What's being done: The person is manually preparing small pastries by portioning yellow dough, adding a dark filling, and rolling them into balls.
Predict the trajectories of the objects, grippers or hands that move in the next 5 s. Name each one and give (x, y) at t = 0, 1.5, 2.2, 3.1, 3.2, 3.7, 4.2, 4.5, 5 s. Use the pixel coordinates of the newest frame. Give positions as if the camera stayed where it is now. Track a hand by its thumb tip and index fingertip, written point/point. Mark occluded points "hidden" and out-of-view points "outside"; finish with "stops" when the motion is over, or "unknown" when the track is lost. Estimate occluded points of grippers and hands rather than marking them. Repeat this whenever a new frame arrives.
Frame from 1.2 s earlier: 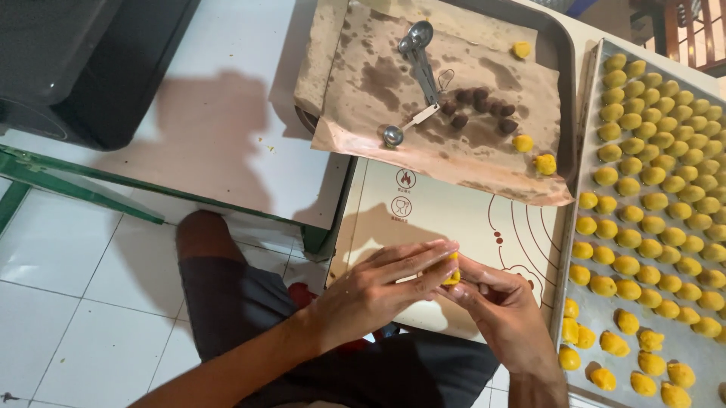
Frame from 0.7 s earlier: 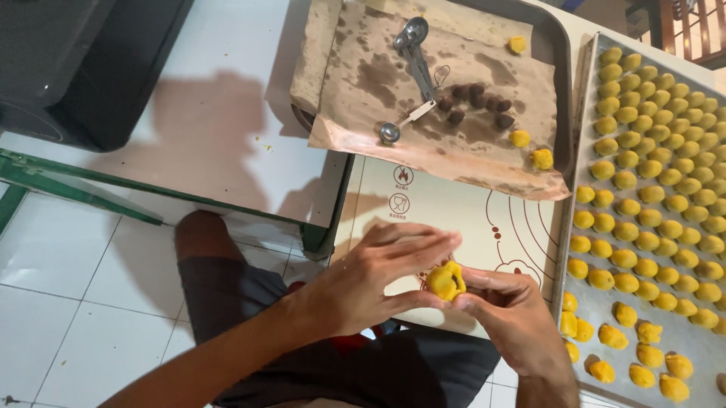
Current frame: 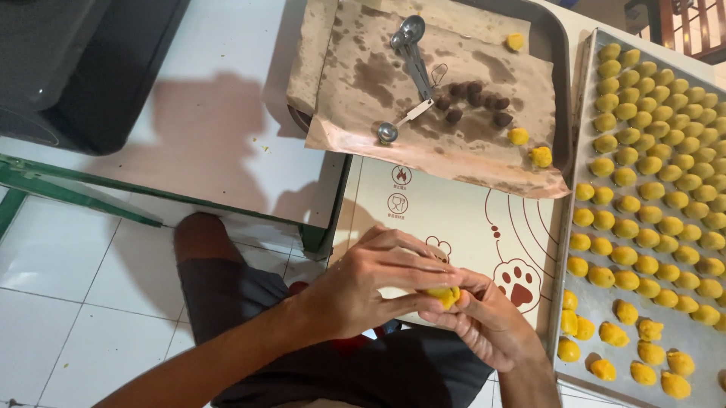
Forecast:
yellow dough ball: (444, 295) (456, 315) (468, 323) (450, 310) (445, 305) (443, 309) (442, 304) (453, 322) (470, 323)
left hand: (438, 312)/(452, 290) (449, 324)/(478, 322) (442, 343)/(482, 338) (442, 327)/(469, 307) (440, 318)/(461, 313) (438, 330)/(457, 306) (444, 333)/(464, 304) (446, 337)/(469, 316) (470, 340)/(486, 319)
right hand: (461, 296)/(433, 278) (466, 325)/(444, 302) (483, 322)/(453, 311) (461, 314)/(431, 302) (456, 314)/(439, 311) (458, 306)/(426, 293) (460, 309)/(439, 285) (466, 332)/(438, 295) (482, 333)/(459, 306)

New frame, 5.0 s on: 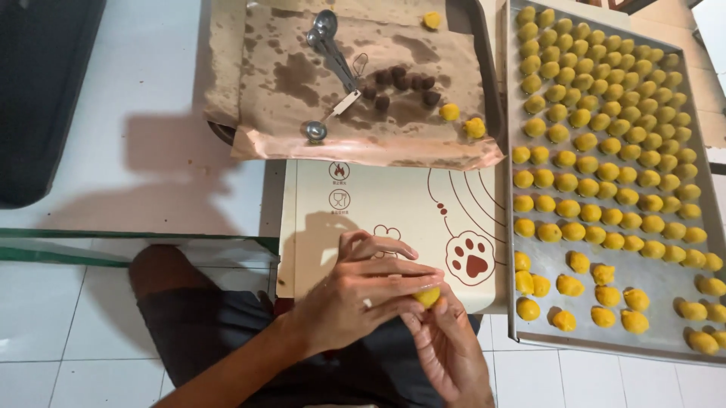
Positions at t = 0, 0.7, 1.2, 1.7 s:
yellow dough ball: (427, 295) (424, 301) (423, 306) (427, 312)
right hand: (442, 302)/(419, 281) (428, 307)/(407, 287) (424, 309)/(409, 279) (428, 316)/(409, 289)

